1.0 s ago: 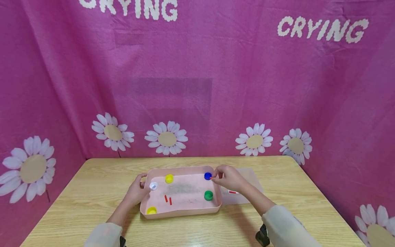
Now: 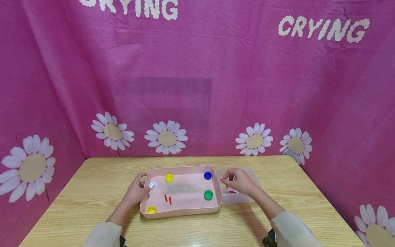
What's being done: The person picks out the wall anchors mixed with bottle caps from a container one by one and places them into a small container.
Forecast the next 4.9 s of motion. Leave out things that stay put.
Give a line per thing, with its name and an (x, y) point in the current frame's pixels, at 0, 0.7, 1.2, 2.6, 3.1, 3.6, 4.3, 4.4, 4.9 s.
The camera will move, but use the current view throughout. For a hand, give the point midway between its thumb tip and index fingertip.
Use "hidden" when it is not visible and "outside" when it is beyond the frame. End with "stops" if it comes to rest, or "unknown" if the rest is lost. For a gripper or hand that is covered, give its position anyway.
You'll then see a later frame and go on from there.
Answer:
red wall anchor: (223, 180) (231, 182) (233, 184) hidden hidden hidden hidden hidden hidden
right hand: (224, 179) (231, 181) (233, 182) (223, 174) (213, 173) (204, 178) (187, 187) (185, 188) (176, 195)

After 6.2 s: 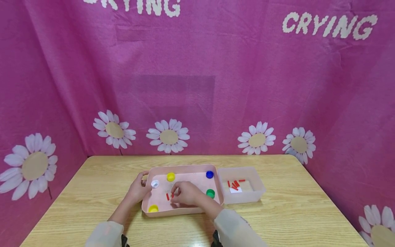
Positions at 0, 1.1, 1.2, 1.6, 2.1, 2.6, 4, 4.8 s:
red wall anchor: (172, 196) (184, 189) (185, 189) (190, 187) (197, 184) (206, 180) (227, 178) (227, 180)
right hand: (175, 195) (187, 188) (188, 188) (193, 186) (199, 183) (207, 179) (228, 176) (227, 179)

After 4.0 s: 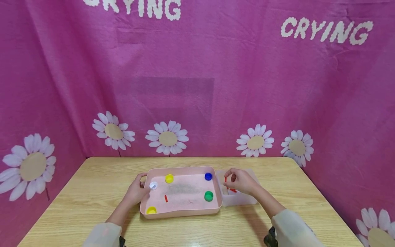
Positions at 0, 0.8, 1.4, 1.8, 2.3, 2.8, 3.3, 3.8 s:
right hand: (226, 178) (226, 181) (227, 175) (222, 172) (212, 173) (200, 177) (188, 183) (176, 191)

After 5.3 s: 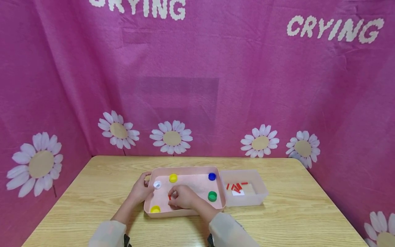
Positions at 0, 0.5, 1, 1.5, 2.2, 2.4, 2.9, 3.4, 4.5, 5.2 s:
red wall anchor: (170, 198) (172, 196) (175, 193) (180, 190) (187, 187) (190, 185) (201, 183) (214, 178) (239, 180) (242, 184)
right hand: (172, 197) (174, 195) (178, 192) (183, 188) (190, 186) (192, 185) (203, 182) (215, 178) (239, 178) (242, 183)

